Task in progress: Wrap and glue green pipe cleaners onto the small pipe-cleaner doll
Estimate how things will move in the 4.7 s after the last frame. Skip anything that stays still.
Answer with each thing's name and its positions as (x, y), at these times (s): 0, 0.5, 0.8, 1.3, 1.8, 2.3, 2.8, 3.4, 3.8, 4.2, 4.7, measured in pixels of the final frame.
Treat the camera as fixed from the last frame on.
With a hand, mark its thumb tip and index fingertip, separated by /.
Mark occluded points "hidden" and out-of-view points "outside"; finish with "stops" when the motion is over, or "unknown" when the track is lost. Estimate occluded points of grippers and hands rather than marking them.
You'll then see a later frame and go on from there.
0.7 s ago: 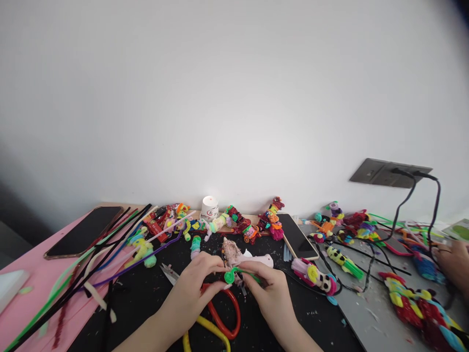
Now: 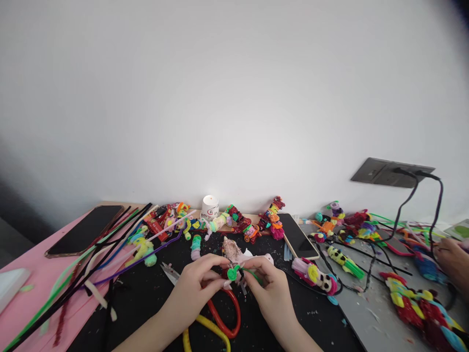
short coiled green pipe cleaner: (234, 273) (238, 267) (235, 269) (248, 255) (254, 300) (253, 313) stops
small dark red pipe-cleaner doll: (222, 273) (223, 272) (223, 272) (213, 251) (208, 248) (213, 254) (214, 257) stops
pale pink hot glue gun: (236, 254) (236, 254) (236, 254) (236, 254) (236, 254) (236, 254) (248, 257) (249, 261) stops
left hand: (226, 279)/(230, 268) (226, 277)/(230, 271) (227, 281)/(231, 272) (214, 257)/(213, 249) (212, 252)/(209, 243) (215, 260)/(214, 250) (215, 262)/(214, 257) stops
right hand: (243, 271)/(242, 271) (247, 267)/(249, 267) (243, 271)/(246, 273) (247, 260)/(249, 263) (249, 299)/(251, 295) (268, 256)/(266, 265) (254, 266)/(249, 254) (247, 272)/(241, 253) stops

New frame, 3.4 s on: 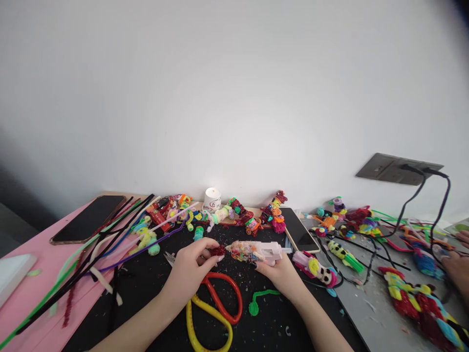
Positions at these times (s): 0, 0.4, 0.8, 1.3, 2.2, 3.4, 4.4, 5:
short coiled green pipe cleaner: (256, 302) (256, 302) (256, 302) (256, 302) (256, 302) (256, 302) (256, 302) (248, 276)
left hand: (219, 255)/(220, 250) (218, 253)/(219, 249) (220, 254)/(219, 249) (219, 255)/(219, 250) (218, 255)/(220, 252) (217, 255)/(219, 252) (226, 260)/(227, 257) (226, 262)/(228, 255)
right hand: (250, 263)/(244, 245) (251, 262)/(246, 245) (251, 262)/(245, 245) (250, 264)/(245, 247) (252, 264)/(246, 246) (251, 264)/(244, 247) (261, 272)/(260, 276) (254, 278)/(252, 274)

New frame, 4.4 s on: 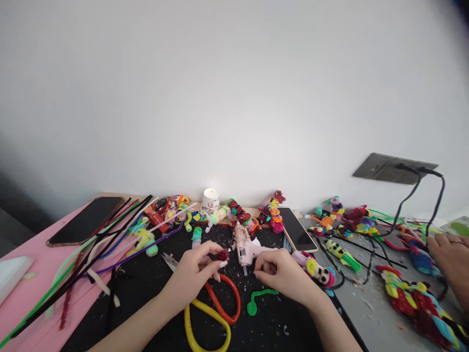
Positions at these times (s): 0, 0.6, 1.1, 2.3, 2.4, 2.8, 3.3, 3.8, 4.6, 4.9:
short coiled green pipe cleaner: (254, 301) (246, 276) (246, 269) (235, 268) (234, 268) (234, 270) (234, 273) stops
small dark red pipe-cleaner doll: (221, 256) (222, 257) (225, 261) (226, 266) (226, 266) (227, 267) (227, 270) (227, 271) (230, 263) (227, 257)
left hand: (224, 260)/(225, 257) (224, 262)/(226, 256) (224, 267)/(230, 258) (225, 270)/(231, 262) (225, 270)/(232, 263) (225, 271)/(233, 266) (223, 270)/(234, 269) (224, 272)/(232, 270) (230, 266)/(229, 255) (228, 266)/(228, 251)
right hand: (259, 272)/(258, 276) (252, 277)/(250, 273) (239, 268)/(237, 275) (239, 263)/(239, 280) (238, 262)/(239, 279) (237, 265)/(239, 280) (236, 266)/(239, 283) (235, 268)/(239, 283) (233, 271)/(237, 280) (234, 276)/(235, 284)

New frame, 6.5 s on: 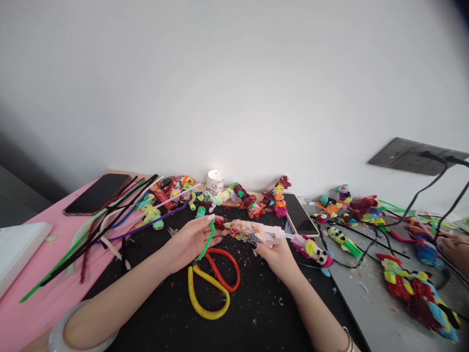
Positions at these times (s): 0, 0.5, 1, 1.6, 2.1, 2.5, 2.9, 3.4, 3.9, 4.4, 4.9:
short coiled green pipe cleaner: (211, 235) (215, 238) (215, 238) (214, 240) (212, 239) (214, 239) (214, 240) (214, 239) (214, 238) (201, 227) (218, 247)
small dark red pipe-cleaner doll: (218, 223) (221, 227) (221, 227) (222, 233) (222, 233) (221, 235) (222, 234) (220, 235) (219, 236) (210, 219) (224, 234)
pale pink hot glue gun: (256, 234) (252, 236) (252, 236) (253, 234) (254, 234) (250, 237) (253, 235) (251, 238) (249, 239) (254, 224) (239, 233)
left hand: (213, 219)/(221, 218) (219, 222)/(226, 223) (219, 224)/(225, 224) (222, 224)/(225, 222) (220, 224)/(220, 223) (220, 223)/(220, 222) (220, 224)/(220, 221) (219, 223)/(220, 221) (218, 223)/(218, 220) (204, 210)/(206, 212) (223, 224)/(216, 223)
right hand: (250, 243)/(246, 228) (247, 246)/(244, 236) (246, 245)/(241, 230) (247, 242)/(244, 229) (248, 242)/(244, 229) (245, 248)/(240, 233) (247, 243)/(243, 229) (245, 247)/(241, 234) (245, 249)/(240, 239) (258, 238)/(252, 226) (242, 247)/(243, 234)

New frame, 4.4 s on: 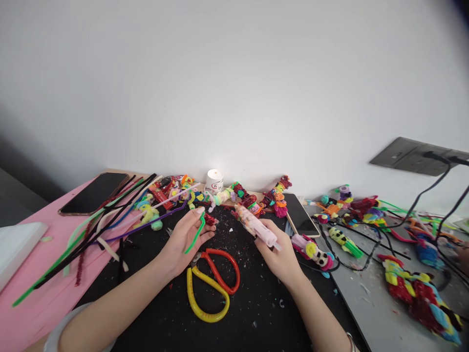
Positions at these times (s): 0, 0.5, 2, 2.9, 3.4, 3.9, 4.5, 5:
short coiled green pipe cleaner: (200, 228) (218, 249) (232, 254) (228, 260) (225, 265) (222, 284) (226, 260) (235, 235)
small dark red pipe-cleaner doll: (210, 220) (224, 236) (231, 260) (229, 270) (226, 276) (224, 303) (230, 273) (233, 244)
pale pink hot glue gun: (254, 225) (240, 235) (243, 232) stops
left hand: (204, 211)/(205, 212) (224, 225)/(216, 224) (231, 245)/(230, 237) (231, 256)/(234, 245) (228, 260)/(238, 242) (225, 284)/(245, 238) (227, 250)/(237, 228) (237, 251)/(231, 228)
right hand: (259, 239)/(252, 227) (243, 248)/(244, 235) (240, 253)/(242, 264) (236, 254)/(238, 265) (236, 253)/(241, 265) (228, 265)/(233, 274) (235, 251)/(237, 260) (243, 241)/(245, 255)

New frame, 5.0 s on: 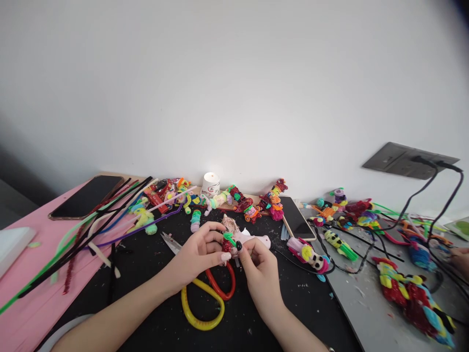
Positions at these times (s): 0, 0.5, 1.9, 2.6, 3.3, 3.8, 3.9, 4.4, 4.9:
short coiled green pipe cleaner: (230, 239) (229, 241) (229, 243) (216, 233) (208, 230) stops
small dark red pipe-cleaner doll: (229, 247) (230, 249) (231, 251) (219, 236) (214, 232) stops
pale pink hot glue gun: (239, 236) (239, 236) (239, 236) (236, 239) (257, 235) (250, 238) stops
left hand: (231, 255)/(226, 232) (227, 248)/(228, 236) (227, 243)/(226, 241) (217, 226)/(213, 224) (213, 222)/(212, 218) (216, 225)/(215, 223) stops
right hand: (239, 245)/(240, 259) (236, 246)/(238, 259) (241, 246)/(242, 258) (255, 247)/(244, 229) (250, 242)/(248, 238) (244, 248)/(243, 245) (244, 248)/(244, 248) (245, 246)/(242, 245) (245, 246)/(240, 239)

